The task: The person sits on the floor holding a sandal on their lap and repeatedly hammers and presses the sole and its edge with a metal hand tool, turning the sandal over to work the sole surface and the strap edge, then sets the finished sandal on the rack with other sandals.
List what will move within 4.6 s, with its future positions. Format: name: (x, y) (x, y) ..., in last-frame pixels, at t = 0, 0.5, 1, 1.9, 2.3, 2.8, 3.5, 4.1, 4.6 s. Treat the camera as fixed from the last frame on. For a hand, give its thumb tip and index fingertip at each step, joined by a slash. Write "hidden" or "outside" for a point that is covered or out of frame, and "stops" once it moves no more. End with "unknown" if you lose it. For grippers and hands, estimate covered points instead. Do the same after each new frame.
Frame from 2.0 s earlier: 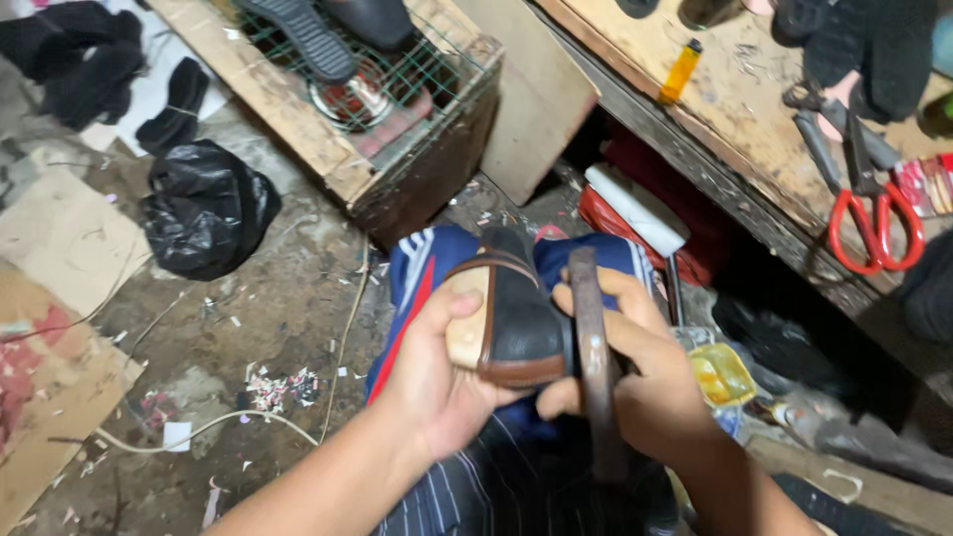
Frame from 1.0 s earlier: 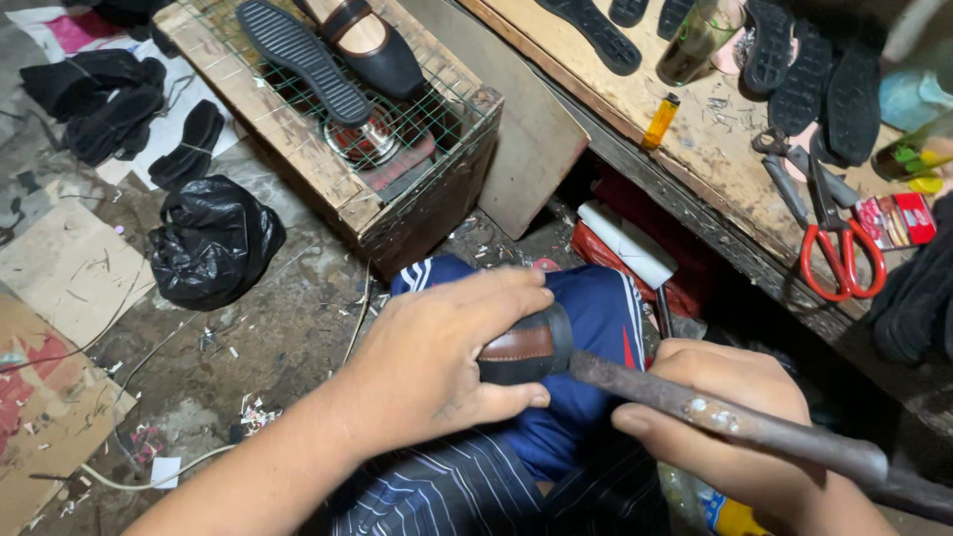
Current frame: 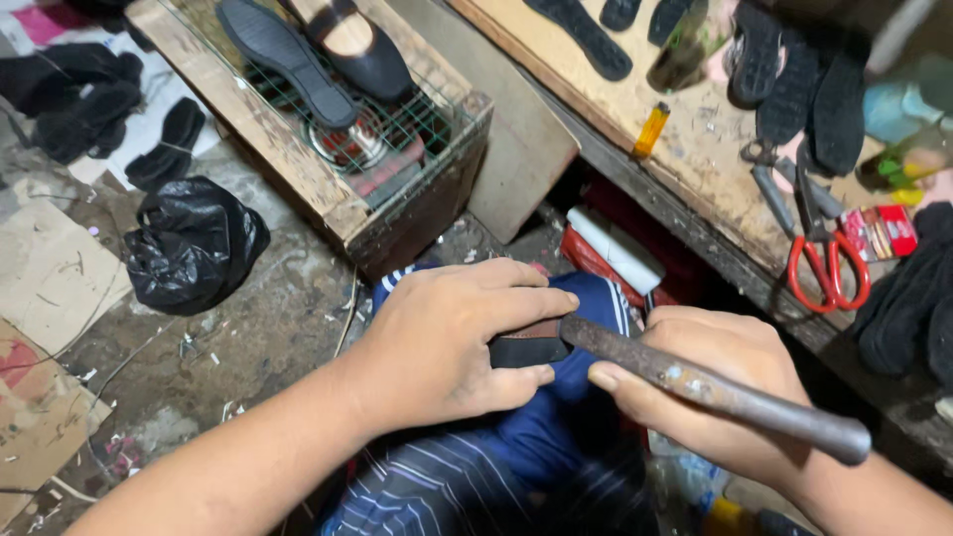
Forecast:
black strap shoe with brown trim on a wooden last: (524, 341) (517, 340) (504, 308) (469, 374) (473, 391) (449, 366) (435, 364) (431, 369) (430, 377)
cobbler's hammer with wooden handle: (703, 389) (678, 425) (672, 387) (624, 363) (606, 393) (532, 357) (516, 382) (496, 361) (539, 416)
left hand: (541, 382)/(566, 304) (531, 379)/(556, 304) (518, 343)/(547, 266) (475, 291)/(498, 287) (492, 321)/(506, 306) (452, 288)/(455, 278) (433, 287)/(452, 281) (424, 288)/(446, 285) (422, 306)/(433, 295)
right hand: (600, 385)/(634, 396) (586, 395)/(626, 396) (580, 373)/(626, 377) (554, 373)/(594, 369) (541, 380)/(581, 369) (488, 362)/(505, 369) (476, 378)/(488, 377) (451, 352)/(465, 349) (498, 413)/(506, 414)

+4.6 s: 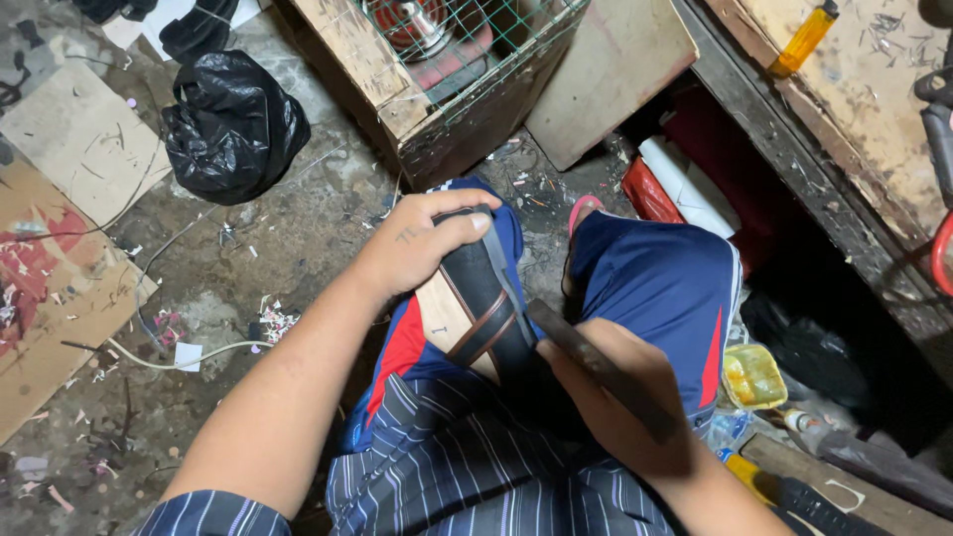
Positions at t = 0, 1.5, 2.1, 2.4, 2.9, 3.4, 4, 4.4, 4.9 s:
black strap shoe with brown trim on a wooden last: (479, 305) (475, 300) (481, 308) (484, 309) (486, 307) (488, 310) (489, 307) (490, 307) (523, 334)
cobbler's hammer with wooden handle: (599, 366) (572, 364) (591, 369) (587, 367) (587, 332) (589, 354) (589, 342) (596, 376) (646, 441)
left hand: (480, 227)/(492, 216) (472, 218)/(489, 211) (485, 225)/(500, 216) (488, 228)/(503, 217) (490, 225)/(505, 215) (496, 231)/(510, 219) (501, 225)/(515, 217) (498, 228)/(512, 218) (530, 324)/(499, 200)
right hand: (554, 356)/(562, 358) (530, 352)/(551, 358) (546, 353)/(555, 353) (544, 347)/(560, 347) (540, 332)/(557, 332) (548, 344)/(563, 341) (554, 347)/(567, 343) (560, 344)/(580, 346) (616, 445)/(597, 418)

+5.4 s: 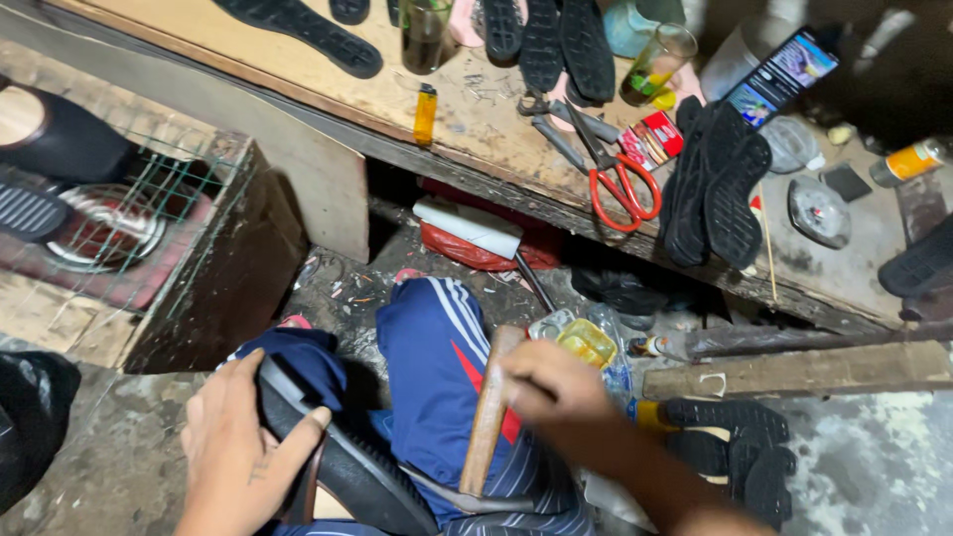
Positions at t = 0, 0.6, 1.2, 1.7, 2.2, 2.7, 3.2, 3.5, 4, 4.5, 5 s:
black strap shoe with brown trim on a wooden last: (340, 454) (339, 454) (328, 462) (331, 461) (338, 458) (340, 462) (340, 464) (340, 461) (320, 462) (280, 446) (289, 437)
cobbler's hammer with wooden handle: (476, 465) (476, 465) (476, 465) (476, 465) (476, 465) (476, 465) (476, 465) (476, 465) (476, 465) (477, 406) (397, 341)
stack of black insoles: (715, 182) (715, 182) (715, 182) (754, 174) (711, 177) (765, 172) (757, 172) (720, 184) (704, 190) (704, 190) hidden
left hand: (319, 421)/(252, 355) (316, 413)/(252, 350) (313, 423)/(235, 350) (316, 427)/(231, 356) (325, 421)/(245, 352) (327, 419)/(247, 351) (330, 431)/(246, 350) (324, 427)/(248, 352) (292, 402)/(251, 361) (218, 384)/(211, 347) (263, 358)/(264, 342)
right hand: (520, 392)/(508, 372) (475, 410)/(476, 393) (745, 273)/(684, 259) (862, 173)/(761, 187) (760, 236)/(704, 236) (879, 165)/(797, 164) (875, 171)/(790, 155) (786, 218)/(720, 218) (585, 358)/(582, 332) (492, 419)/(485, 389) (407, 394)/(397, 340)

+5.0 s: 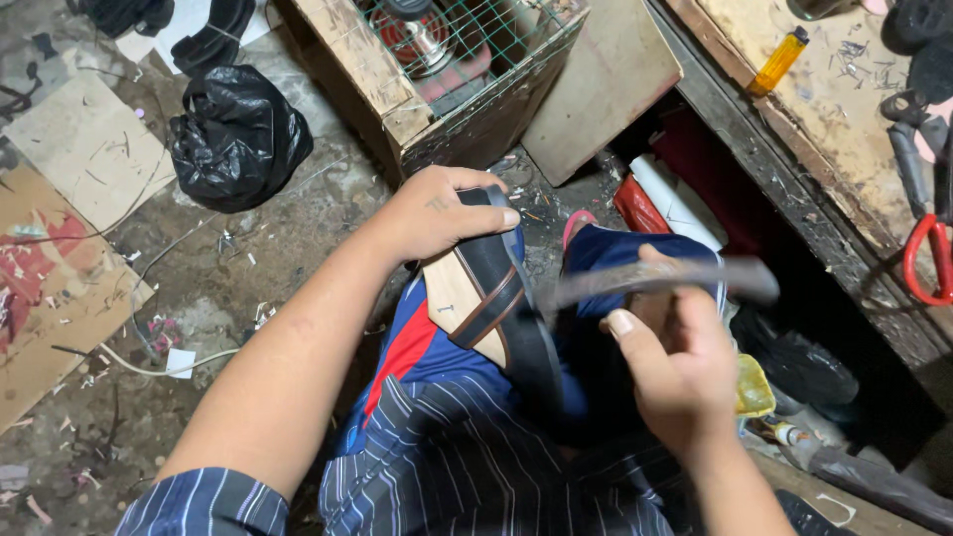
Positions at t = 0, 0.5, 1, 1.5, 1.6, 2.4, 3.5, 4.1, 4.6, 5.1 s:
cobbler's hammer with wooden handle: (655, 278) (577, 353) (562, 347) (557, 350) (556, 342) (555, 344) (553, 295) (601, 280) (601, 343) (583, 388)
right hand: (608, 328)/(619, 277) (541, 340)/(550, 298) (531, 324)/(540, 285) (526, 327)/(535, 291) (528, 327)/(536, 291) (523, 320)/(528, 281) (526, 291)/(548, 240) (558, 282)/(565, 249) (560, 336)/(561, 305) (555, 370)/(555, 320)

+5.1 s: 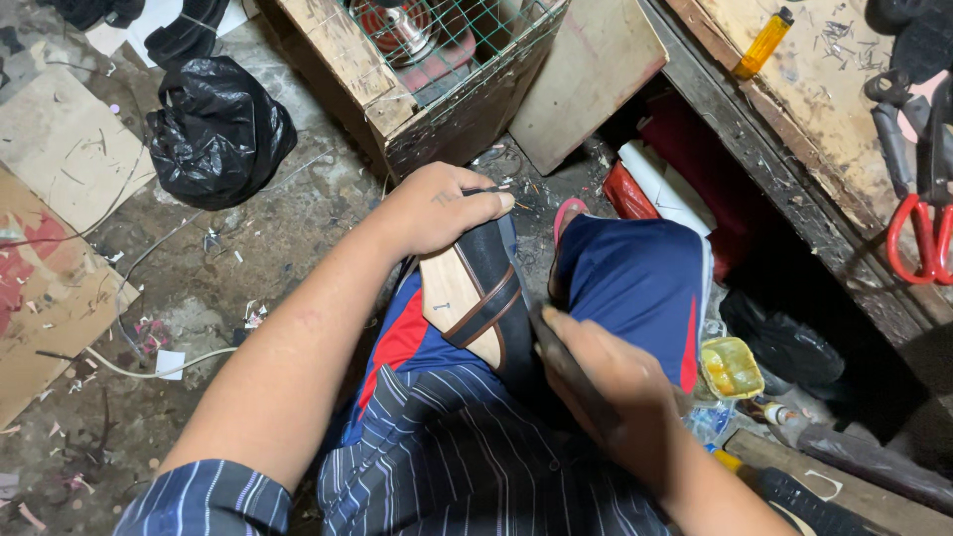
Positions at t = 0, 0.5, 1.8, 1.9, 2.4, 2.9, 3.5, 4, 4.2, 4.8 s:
black strap shoe with brown trim on a wooden last: (479, 293) (481, 293) (501, 265) (512, 257) (557, 262) (537, 270) (544, 272) (522, 239) (532, 247) (511, 207)
cobbler's hammer with wooden handle: (573, 377) (608, 442) (715, 368) (753, 369) (691, 287) (672, 258) (665, 246) (650, 240) (672, 209) (625, 233)
left hand: (504, 206)/(499, 205) (504, 203)/(503, 208) (464, 198)/(456, 159) (483, 220)/(465, 147) (585, 306)/(580, 214) (578, 315)/(559, 216) (585, 315)/(572, 210) (560, 290)/(525, 174) (567, 296)/(539, 179) (543, 265)/(507, 141)
right hand: (546, 359)/(545, 310) (545, 416)/(547, 370) (656, 354)/(671, 324) (695, 342)/(707, 340) (657, 292)/(621, 269) (583, 273)/(623, 236) (589, 231)/(627, 226) (572, 241)/(606, 224) (623, 192)/(617, 203) (566, 234)/(579, 198)

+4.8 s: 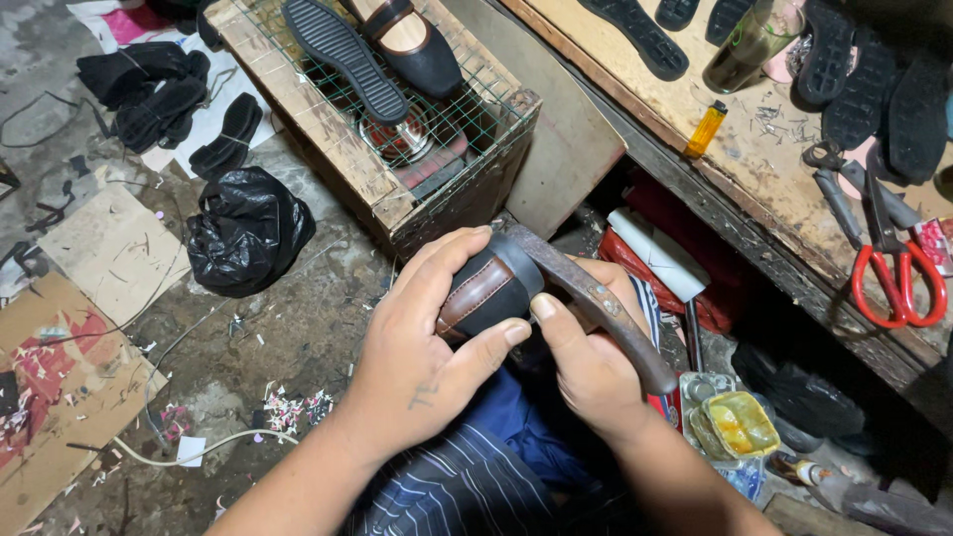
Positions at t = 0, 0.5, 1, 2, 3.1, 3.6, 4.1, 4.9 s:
black strap shoe with brown trim on a wooden last: (488, 290) (465, 271) (495, 302) (511, 324) (529, 345) (526, 364) (538, 357) (538, 342)
cobbler's hammer with wooden handle: (596, 302) (579, 352) (629, 390) (634, 406) (654, 366) (635, 365) (748, 403) (732, 372)
left hand: (520, 337)/(481, 239) (497, 302)/(471, 217) (518, 344)/(512, 261) (539, 367)/(530, 276) (556, 396)/(532, 289) (562, 411)/(544, 320) (552, 405)/(561, 310) (555, 390)/(561, 299)
right hand: (544, 306)/(554, 275) (531, 328)/(556, 328) (575, 360)/(595, 363) (569, 363)/(597, 354) (594, 339)/(622, 316) (574, 344)/(589, 334) (646, 411)/(675, 394) (612, 373)/(670, 372)

